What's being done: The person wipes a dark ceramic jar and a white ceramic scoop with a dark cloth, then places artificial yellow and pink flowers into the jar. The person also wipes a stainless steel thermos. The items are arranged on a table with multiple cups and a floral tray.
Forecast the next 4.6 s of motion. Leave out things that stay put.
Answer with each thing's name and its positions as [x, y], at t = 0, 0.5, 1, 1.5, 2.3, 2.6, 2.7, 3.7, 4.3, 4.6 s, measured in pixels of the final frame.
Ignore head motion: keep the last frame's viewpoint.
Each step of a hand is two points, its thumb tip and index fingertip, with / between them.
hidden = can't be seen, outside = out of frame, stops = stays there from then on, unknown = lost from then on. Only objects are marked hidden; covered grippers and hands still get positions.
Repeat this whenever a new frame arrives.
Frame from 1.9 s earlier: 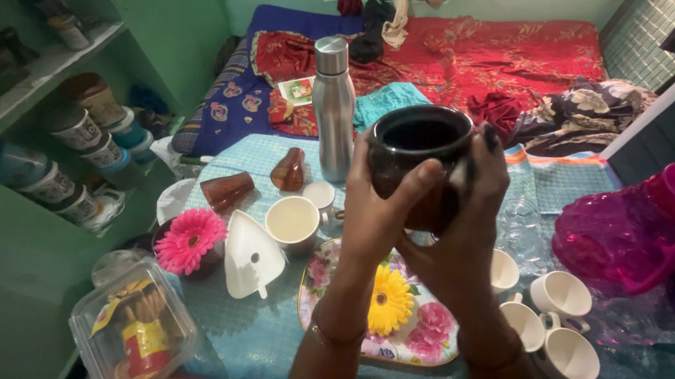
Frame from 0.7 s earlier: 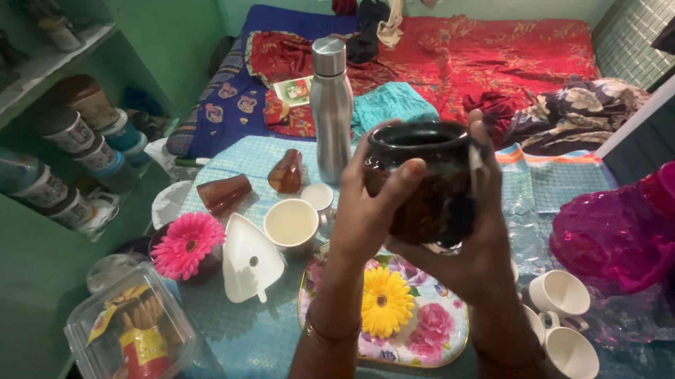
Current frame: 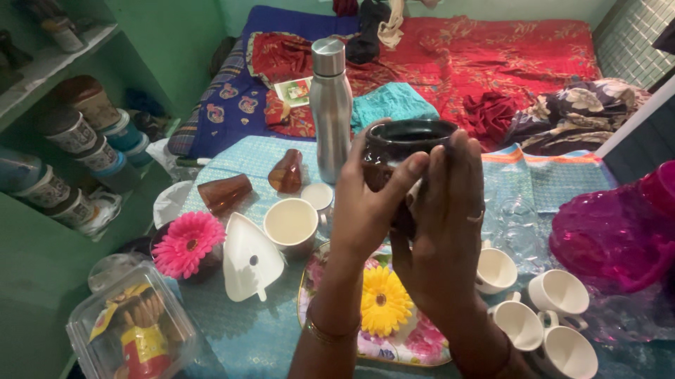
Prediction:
dark brown ceramic jar: [406, 174] [425, 185] [394, 171] [426, 191] [423, 184] [419, 186] [416, 181] [385, 149] [386, 147] [351, 138]
dark cloth: [406, 219] [413, 212] [419, 206] [437, 207] [468, 210] [463, 206] [461, 204] [415, 197] [420, 182] [382, 197]
left hand: [419, 159]/[398, 124] [407, 156]/[412, 130] [411, 160]/[375, 118] [396, 166]/[414, 131] [427, 173]/[412, 137] [386, 151]/[414, 142] [386, 147]/[407, 139] [321, 133]/[376, 117] [319, 147]/[381, 119] [286, 144]/[338, 115]
right hand: [397, 200]/[444, 145] [398, 225]/[451, 139] [367, 227]/[451, 144] [420, 263]/[433, 150] [397, 251]/[468, 135] [424, 254]/[438, 135] [393, 250]/[453, 134] [371, 266]/[463, 153] [392, 240]/[451, 140] [415, 210]/[387, 189]

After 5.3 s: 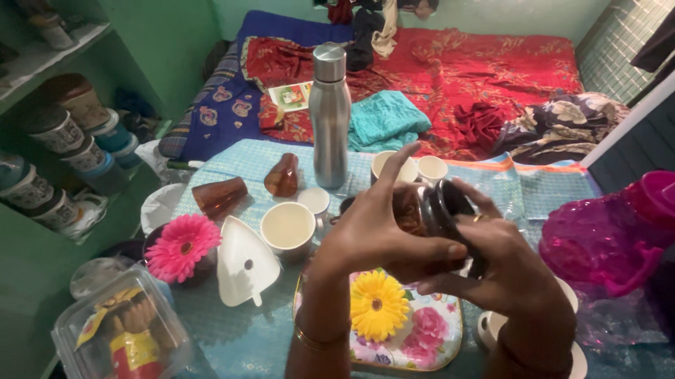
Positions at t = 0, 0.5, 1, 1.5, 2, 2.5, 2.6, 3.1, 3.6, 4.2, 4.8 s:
dark brown ceramic jar: [427, 219] [437, 194] [397, 179] [420, 197] [410, 198] [408, 207] [395, 206] [432, 200] [409, 181] [415, 200] [413, 195]
dark cloth: [469, 247] [483, 242] [446, 202] hidden hidden hidden hidden hidden [452, 231] hidden hidden
left hand: [450, 249]/[417, 146] [433, 219]/[426, 140] [357, 141]/[384, 127] [413, 178]/[421, 135] [399, 181]/[400, 133] [388, 175]/[410, 147] [380, 173]/[400, 153] [414, 175]/[418, 137] [361, 148]/[382, 128] [383, 159]/[402, 140] [381, 153]/[401, 142]
right hand: [427, 294]/[420, 239] [481, 186]/[455, 178] [386, 235]/[395, 205] [401, 238]/[412, 199] [386, 242]/[399, 186] [374, 257]/[391, 205] [372, 252]/[382, 201] [461, 215]/[438, 177] [403, 238]/[444, 200] [383, 257]/[389, 215] [370, 259]/[383, 193]

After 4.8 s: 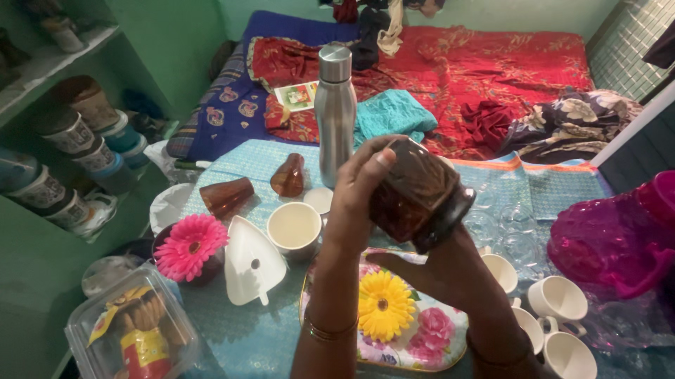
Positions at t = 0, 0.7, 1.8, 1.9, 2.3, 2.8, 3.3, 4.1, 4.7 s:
dark brown ceramic jar: [418, 195] [419, 203] [409, 192] [404, 190] [382, 156] [387, 162] [453, 160] [536, 159] [534, 166]
dark cloth: hidden hidden hidden hidden [470, 236] [480, 226] [512, 199] [577, 179] hidden
left hand: [386, 153]/[406, 142] [390, 162]/[411, 147] [376, 163]/[399, 147] [361, 158]/[392, 144] [322, 132]/[352, 134] [325, 138]/[356, 132] [390, 147]/[426, 154] [426, 228]/[425, 225] [419, 224]/[419, 222]
right hand: [375, 259]/[387, 193] [393, 250]/[400, 206] [389, 256]/[394, 214] [388, 261]/[399, 230] [448, 213]/[478, 225] [424, 218]/[485, 165] [444, 198]/[508, 150] [518, 154]/[567, 127] [529, 161]/[587, 144]

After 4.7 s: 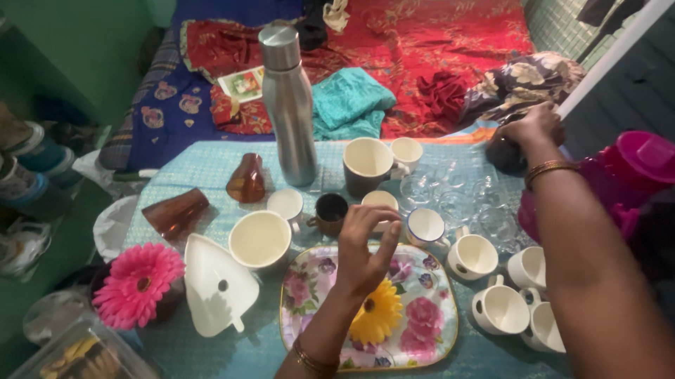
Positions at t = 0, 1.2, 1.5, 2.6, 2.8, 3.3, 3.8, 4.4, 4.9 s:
dark brown ceramic jar: [510, 147] [523, 157] stops
dark cloth: hidden hidden [490, 163] [441, 180] [350, 225] [369, 236] [404, 223] [488, 184] [427, 213]
yellow artificial flower: [373, 310] [373, 310] [373, 310] [367, 205] [370, 191] [361, 202] [353, 208] [361, 209] [357, 214]
left hand: [398, 224]/[397, 221] [398, 226]/[397, 224] [381, 216]/[385, 214] [365, 208]/[361, 192] [367, 216]/[343, 175] [366, 215]/[336, 173] [357, 208]/[334, 171] [356, 210]/[333, 173] [355, 216]/[330, 180]
right hand: [494, 135]/[547, 111] [506, 108]/[555, 82] [456, 170]/[471, 161] [437, 194]/[452, 149] [370, 230]/[350, 210] [384, 247]/[354, 231] [398, 240]/[383, 222] [474, 197]/[472, 168] [392, 210]/[392, 193]

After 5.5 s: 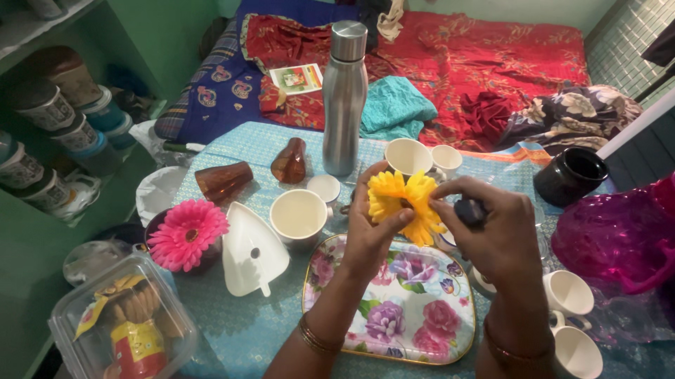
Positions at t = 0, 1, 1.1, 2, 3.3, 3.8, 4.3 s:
dark cloth: [470, 212] [497, 213] [556, 237] [450, 198] hidden hidden hidden
yellow artificial flower: [407, 205] [383, 204] [381, 204] [403, 203] [564, 152] [577, 160] [562, 158]
left hand: [410, 214]/[389, 164] [384, 200]/[379, 174] [382, 196]/[376, 174] [399, 201]/[387, 176] [451, 235]/[472, 224] [458, 248]/[475, 233] [447, 249]/[466, 230]
right hand: [436, 207]/[439, 193] [461, 198]/[462, 191] [528, 197]/[534, 183] [459, 218]/[450, 190] [574, 164]/[585, 153] [584, 152]/[615, 136] [569, 167]/[584, 155]

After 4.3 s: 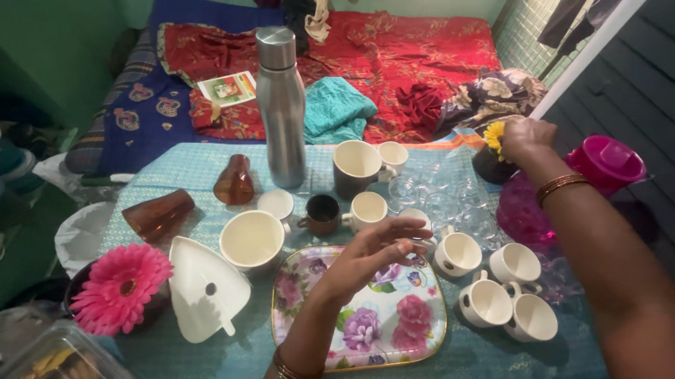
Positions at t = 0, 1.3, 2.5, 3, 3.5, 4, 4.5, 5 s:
dark cloth: hidden hidden [446, 182] [427, 185] [486, 198] [392, 215] [442, 196] [402, 186]
yellow artificial flower: [496, 137] hidden [514, 141] stops
pink artificial flower: [122, 287] [122, 287] [403, 206] [392, 213] [372, 203] [357, 205] [362, 197] [370, 205]
left hand: [408, 246]/[423, 223] [241, 240]/[193, 209] [435, 217]/[406, 153] [393, 220]/[380, 166] [362, 213]/[364, 189] [359, 210]/[360, 191] [349, 203]/[350, 183] [370, 210]/[373, 203]
right hand: [503, 145]/[514, 132] [304, 314]/[295, 289] [464, 195]/[461, 158] [458, 193]/[432, 161] [465, 189]/[483, 174] [395, 204]/[382, 176] [438, 177]/[446, 164] [404, 166]/[407, 156]

